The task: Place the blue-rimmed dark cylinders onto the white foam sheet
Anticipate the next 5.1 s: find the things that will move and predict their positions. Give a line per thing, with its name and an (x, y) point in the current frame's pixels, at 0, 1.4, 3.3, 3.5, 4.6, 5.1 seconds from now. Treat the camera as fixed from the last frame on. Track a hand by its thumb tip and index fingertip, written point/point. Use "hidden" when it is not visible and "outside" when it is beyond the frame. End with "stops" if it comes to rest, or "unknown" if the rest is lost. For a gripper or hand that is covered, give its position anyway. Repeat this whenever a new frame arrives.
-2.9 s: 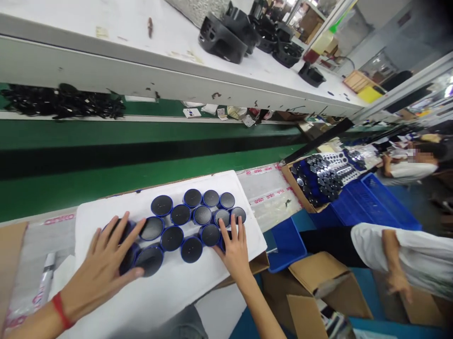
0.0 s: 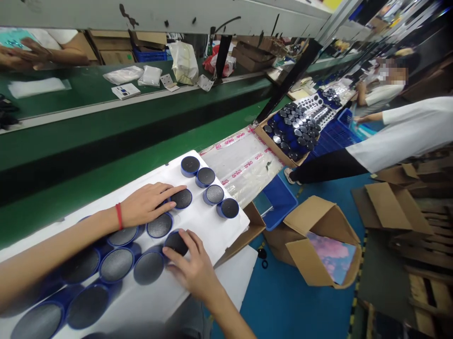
blue-rimmed dark cylinder: (176, 244) (244, 223) stops
blue-rimmed dark cylinder: (181, 198) (174, 173) stops
blue-rimmed dark cylinder: (159, 224) (185, 200) (189, 188) stops
blue-rimmed dark cylinder: (122, 234) (165, 218) (195, 207) stops
blue-rimmed dark cylinder: (88, 233) (88, 233) hidden hidden (227, 241) (227, 243)
left hand: (175, 203)/(185, 187) (167, 233)/(166, 212) unknown
right hand: (169, 266)/(165, 250) (183, 217)/(186, 200) (205, 243)/(222, 229) (254, 244)/(260, 228) (248, 239)/(253, 223) (251, 246)/(257, 225)

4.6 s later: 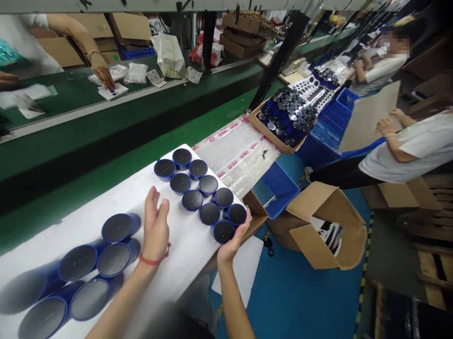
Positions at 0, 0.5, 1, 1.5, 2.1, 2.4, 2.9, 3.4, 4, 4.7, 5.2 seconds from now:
blue-rimmed dark cylinder: (117, 228) (116, 227) (117, 228) (117, 228) (117, 228) (117, 228) (117, 228) (129, 232) (144, 223) (159, 207) (167, 218)
blue-rimmed dark cylinder: (114, 259) (114, 259) (114, 259) (114, 259) (114, 259) (114, 259) (114, 259) (117, 263) (130, 260) (188, 235) (186, 233)
blue-rimmed dark cylinder: (21, 292) (21, 292) (21, 292) (21, 292) (21, 292) (21, 292) (32, 282) (41, 273) stops
blue-rimmed dark cylinder: (42, 318) (42, 318) (42, 318) (42, 318) (42, 318) (42, 318) (42, 318) (57, 306) (50, 307) stops
left hand: (164, 199)/(152, 187) (125, 232)/(109, 212) (139, 176)/(135, 163) (179, 155)/(181, 149) (165, 175)/(150, 167) (171, 171)/(155, 164) unknown
right hand: (244, 226)/(249, 211) (246, 232)/(253, 213) (240, 222)/(250, 210) (237, 219)/(246, 207) (190, 160)/(191, 151) (183, 163)/(183, 154) (155, 254)/(153, 228) (104, 313)/(105, 255) (140, 268)/(126, 247) (178, 242)/(196, 223) (217, 251)/(232, 235)

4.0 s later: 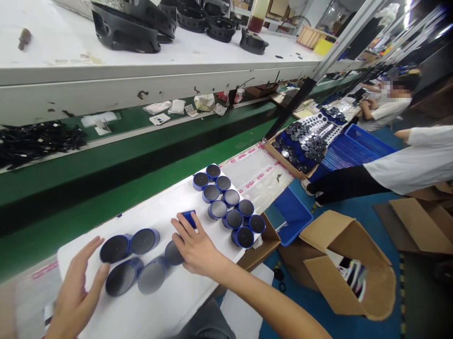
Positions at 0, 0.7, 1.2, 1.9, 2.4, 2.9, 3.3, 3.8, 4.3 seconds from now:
blue-rimmed dark cylinder: (185, 222) (196, 211) (203, 221) (210, 225) (217, 228) stops
blue-rimmed dark cylinder: (175, 251) (217, 239) (218, 236) (224, 241) (229, 247) stops
blue-rimmed dark cylinder: (144, 241) (144, 241) (144, 241) (144, 241) (144, 241) (144, 241) (153, 244) (194, 199) (198, 199)
blue-rimmed dark cylinder: (151, 276) (151, 276) hidden hidden hidden (148, 269) (191, 222) (203, 218) (203, 218)
blue-rimmed dark cylinder: (115, 249) (115, 249) (115, 249) (115, 249) (115, 249) (124, 247) (133, 245) (133, 245) (120, 242)
left hand: (111, 261)/(107, 236) (202, 219)/(198, 202) (212, 241)/(210, 212) (218, 245)/(218, 216) (194, 243)/(196, 216) unknown
right hand: (181, 260)/(174, 239) (209, 243)/(225, 229) (245, 255)/(256, 244) (240, 247)/(257, 241) (236, 252)/(258, 245) (135, 289)/(140, 261) (183, 224)/(182, 215) (216, 235)/(217, 219) (230, 235)/(232, 224)

